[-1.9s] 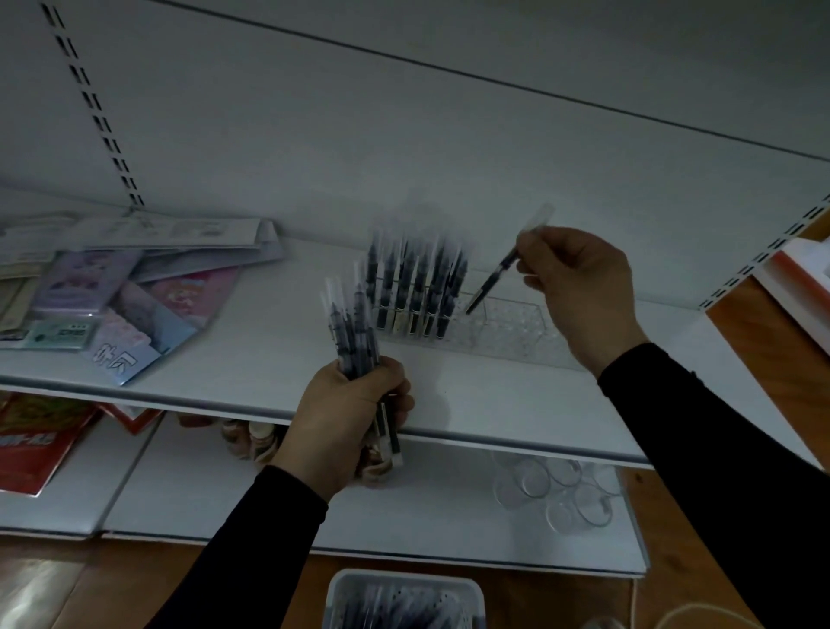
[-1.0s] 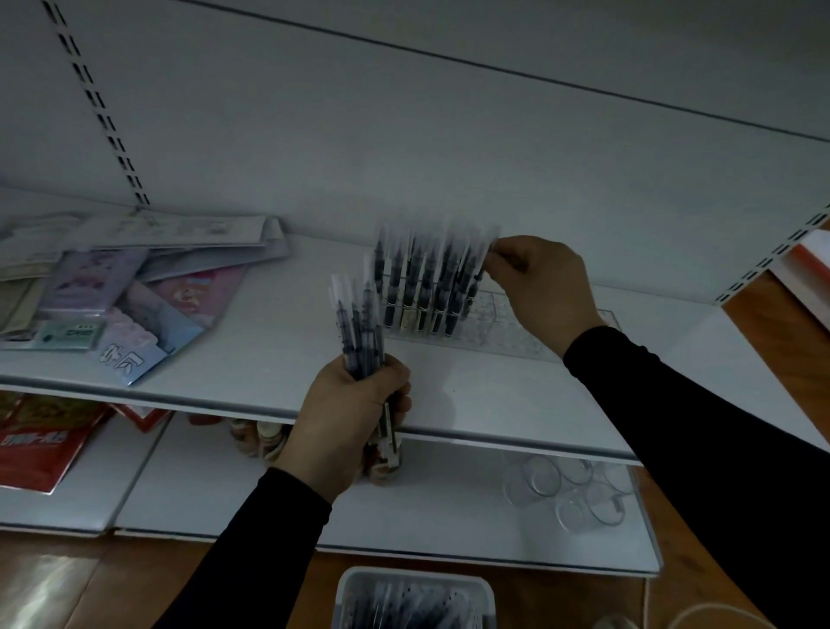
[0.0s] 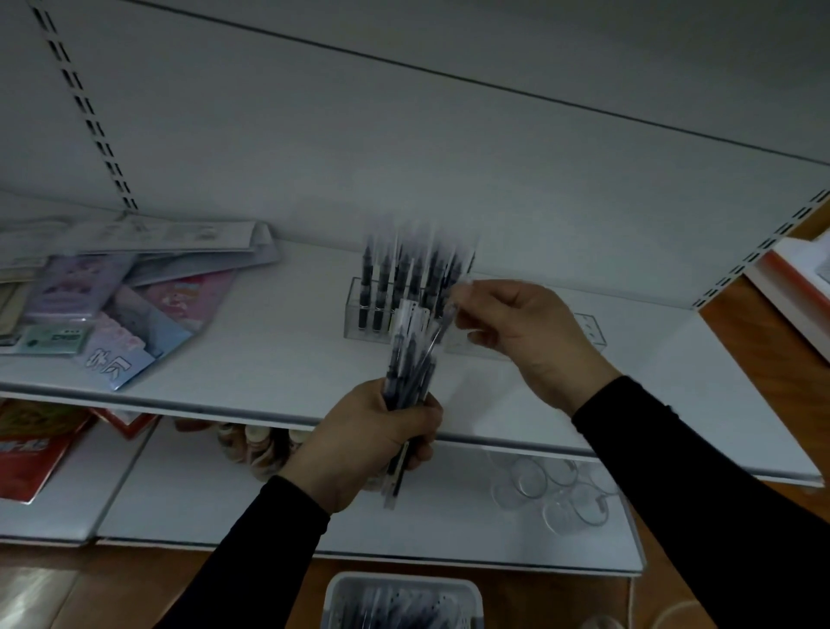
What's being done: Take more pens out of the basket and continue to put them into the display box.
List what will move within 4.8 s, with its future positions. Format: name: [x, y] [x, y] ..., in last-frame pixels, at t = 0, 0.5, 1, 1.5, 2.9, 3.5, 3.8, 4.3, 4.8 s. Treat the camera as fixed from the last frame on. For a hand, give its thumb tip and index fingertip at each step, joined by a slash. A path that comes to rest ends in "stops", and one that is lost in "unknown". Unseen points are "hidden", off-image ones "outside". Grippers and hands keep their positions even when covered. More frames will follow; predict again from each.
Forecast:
bunch of black pens: [405, 383] [391, 378] [385, 372] [384, 372] [384, 374] [382, 373] [380, 372] [383, 373] [422, 386]
black pen with clear cap: [431, 346] [518, 244] [481, 267] [466, 284] hidden hidden hidden hidden hidden
black pen with clear cap: hidden hidden hidden hidden [506, 256] [469, 286] [468, 286] [463, 293] hidden
left hand: [436, 411]/[435, 415] [424, 396]/[421, 407] [417, 391]/[415, 397] [418, 390]/[415, 396] [422, 382]/[422, 389] [422, 380]/[418, 388] [420, 380]/[418, 389] [423, 380]/[422, 388] [464, 400]/[471, 409]
right hand: [455, 287]/[449, 295] [560, 197]/[541, 212] [505, 228]/[496, 230] [481, 255]/[479, 253] [531, 228]/[526, 231] [484, 258]/[483, 254] [484, 261]/[486, 255] [481, 287]/[481, 288] [452, 355]/[451, 366]

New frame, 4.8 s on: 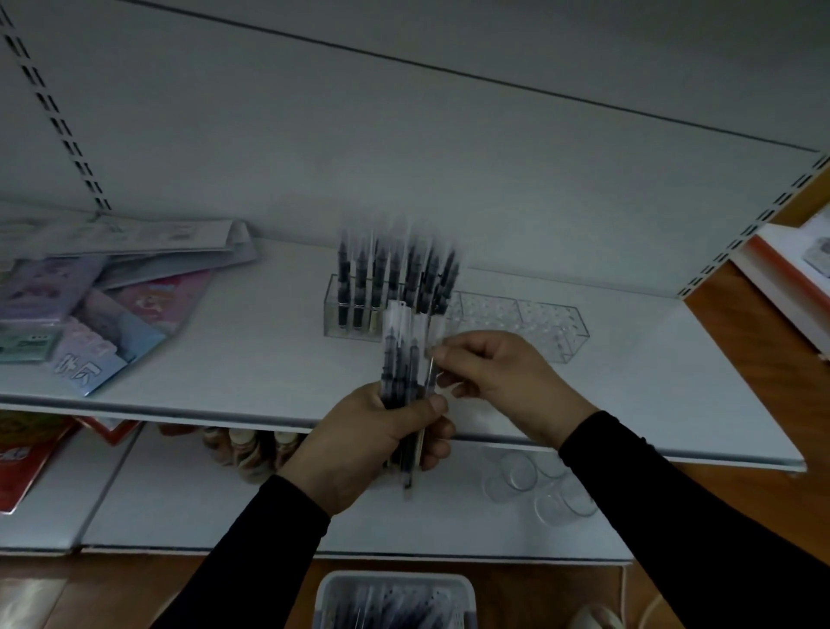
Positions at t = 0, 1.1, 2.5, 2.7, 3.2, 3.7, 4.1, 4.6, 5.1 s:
bunch of black pens: [401, 383] [375, 369] [387, 380] [386, 379] [384, 380] [387, 379] [408, 390] [401, 385] [390, 378]
black pen with clear cap: [427, 389] [464, 264] hidden hidden hidden hidden hidden hidden hidden
black pen with clear cap: hidden hidden [476, 326] [511, 256] [479, 257] [463, 279] [462, 279] hidden hidden
black pen with clear cap: hidden hidden hidden hidden hidden hidden hidden [466, 335] [498, 254]
left hand: [443, 396]/[450, 405] [417, 373]/[416, 383] [424, 381]/[434, 395] [421, 379]/[432, 393] [418, 378]/[428, 395] [421, 381]/[431, 397] [445, 394]/[462, 408] [439, 388]/[458, 402] [421, 386]/[414, 400]
right hand: [431, 351]/[430, 362] [478, 242]/[471, 248] [489, 293]/[486, 304] [528, 236]/[524, 241] [488, 239]/[486, 244] [470, 269]/[472, 271] [435, 360]/[426, 374] [473, 311]/[474, 318] [509, 238]/[509, 235]

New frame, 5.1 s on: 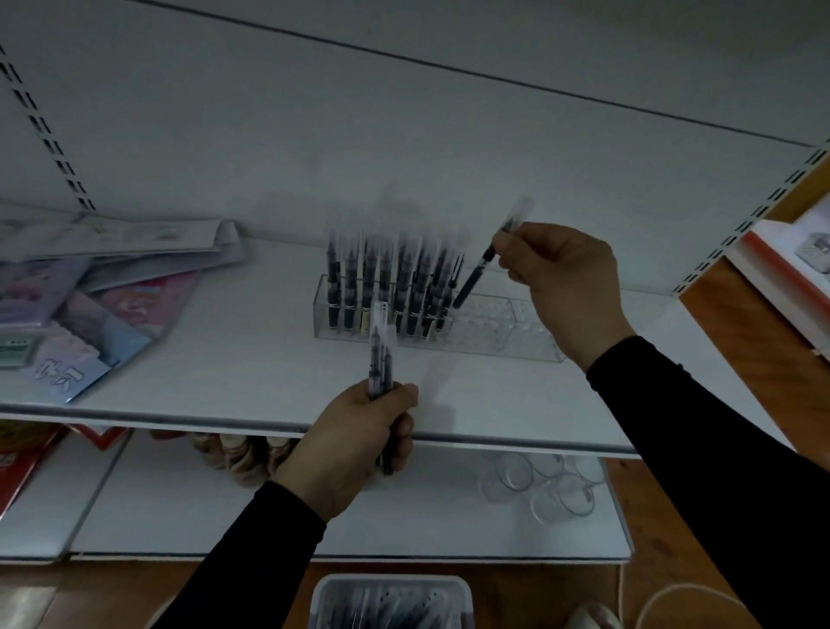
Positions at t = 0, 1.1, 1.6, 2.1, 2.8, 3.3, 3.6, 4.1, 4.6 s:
bunch of black pens: [381, 380] [387, 380] [414, 386] [401, 367] [414, 373] [413, 373] [414, 373] [427, 373] hidden
black pen with clear cap: [490, 253] [450, 291] [453, 289] hidden hidden hidden hidden hidden hidden
black pen with clear cap: hidden hidden [435, 386] [514, 238] [473, 265] [469, 265] [467, 274] [469, 274] hidden
black pen with clear cap: hidden hidden hidden hidden hidden hidden hidden [437, 368] [474, 321]
left hand: [414, 387]/[406, 402] [412, 391]/[420, 411] [446, 403]/[465, 418] [425, 364]/[407, 387] [419, 381]/[436, 388] [419, 380]/[436, 387] [419, 379]/[438, 387] [436, 377]/[460, 384] [425, 376]/[446, 382]
right hand: [501, 236]/[501, 233] [460, 283]/[462, 290] [436, 356]/[430, 372] [528, 210]/[515, 229] [479, 238]/[483, 268] [483, 239]/[488, 270] [474, 256]/[481, 280] [444, 354]/[433, 362] [488, 302]/[479, 307]

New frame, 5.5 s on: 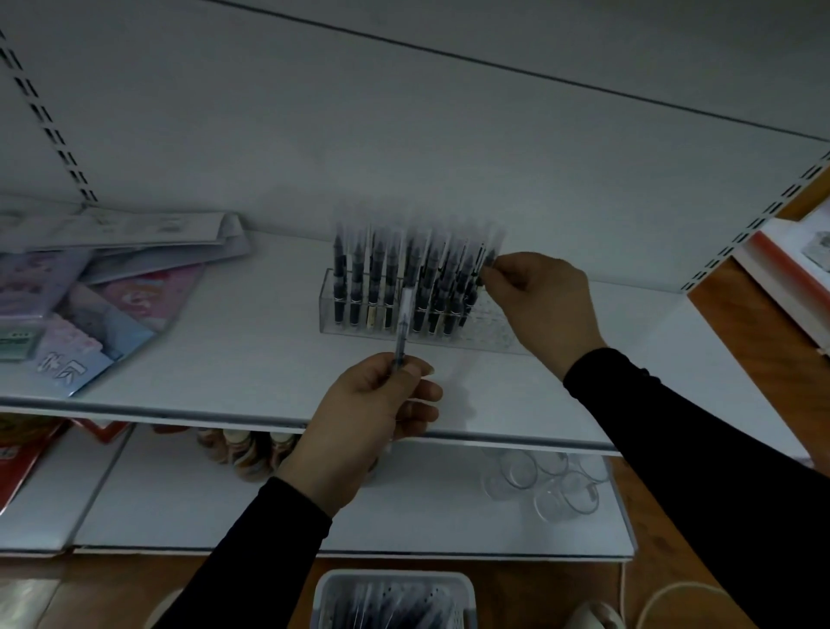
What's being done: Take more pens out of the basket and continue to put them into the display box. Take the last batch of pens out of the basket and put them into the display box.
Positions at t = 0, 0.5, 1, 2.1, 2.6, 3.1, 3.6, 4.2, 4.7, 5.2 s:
black pen with cream end: [401, 350] [404, 351] [446, 357] [492, 272] [477, 288] [471, 296] stops
left hand: [413, 364]/[433, 369] [416, 365]/[437, 373] [456, 379]/[477, 390] [357, 381]/[305, 362] [358, 381]/[306, 360] [364, 393]/[327, 360] [407, 622]/outside outside/[388, 607] outside/[393, 605] outside/[390, 606]
right hand: [490, 266]/[487, 272] [490, 288]/[484, 298] [448, 352]/[444, 362] [498, 257]/[502, 261] [484, 280]/[487, 287] [507, 398]/[498, 394] [445, 624]/outside [430, 612]/[415, 623] [432, 596]/[410, 614] [429, 585]/[402, 614]

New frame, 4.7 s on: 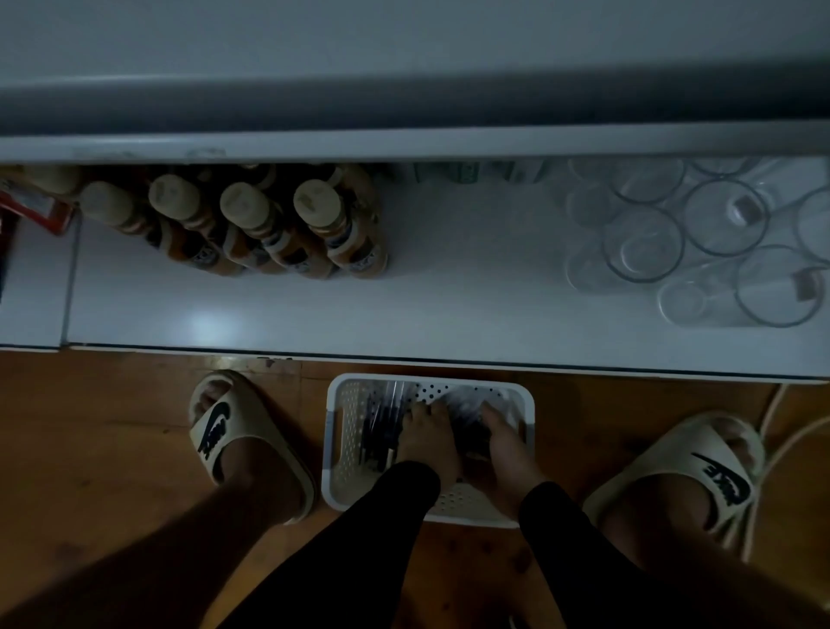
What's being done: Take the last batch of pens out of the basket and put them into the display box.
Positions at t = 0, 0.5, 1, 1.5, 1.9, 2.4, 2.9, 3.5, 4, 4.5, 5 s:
bunch of black pens: [460, 428] [461, 429] [453, 431] [387, 488] hidden hidden hidden hidden hidden hidden hidden
left hand: [459, 449]/[436, 401] [452, 449]/[433, 401] [448, 440]/[437, 422] [435, 502]/[431, 515] unknown
right hand: [477, 403]/[452, 415] [474, 391]/[442, 413] [495, 400]/[468, 418] [451, 427]/[424, 427] unknown

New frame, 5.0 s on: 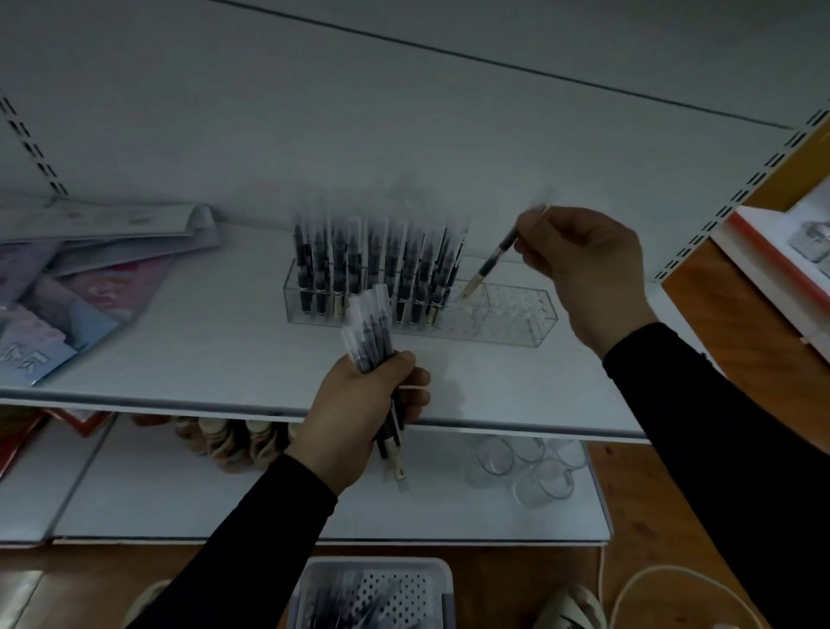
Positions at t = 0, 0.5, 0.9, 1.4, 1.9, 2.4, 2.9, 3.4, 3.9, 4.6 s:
bunch of black pens: [379, 374] [365, 364] [365, 362] [368, 366] [404, 402] [375, 382] [371, 379] [372, 379] [373, 378] [417, 398]
black pen with cream end: [507, 244] [480, 231] [465, 250] [455, 272] hidden hidden hidden hidden hidden hidden
black pen with clear cap: hidden hidden hidden hidden [423, 372] [502, 244] [488, 240] [482, 247] [463, 280] [460, 279]
left hand: [409, 351]/[414, 358] [394, 342]/[399, 348] [395, 340]/[399, 348] [399, 344]/[402, 352] [442, 383]/[446, 391] [407, 352]/[413, 360] [403, 350]/[408, 359] [403, 350]/[408, 358] [404, 350]/[409, 358] [459, 389]/[477, 383]
right hand: [525, 219]/[522, 221] [488, 204]/[490, 208] [472, 226]/[472, 235] [465, 255]/[466, 258] [427, 347]/[429, 352] [523, 216]/[517, 227] [499, 217]/[500, 216] [494, 225]/[495, 223] [471, 261]/[475, 265] [438, 365]/[445, 387]

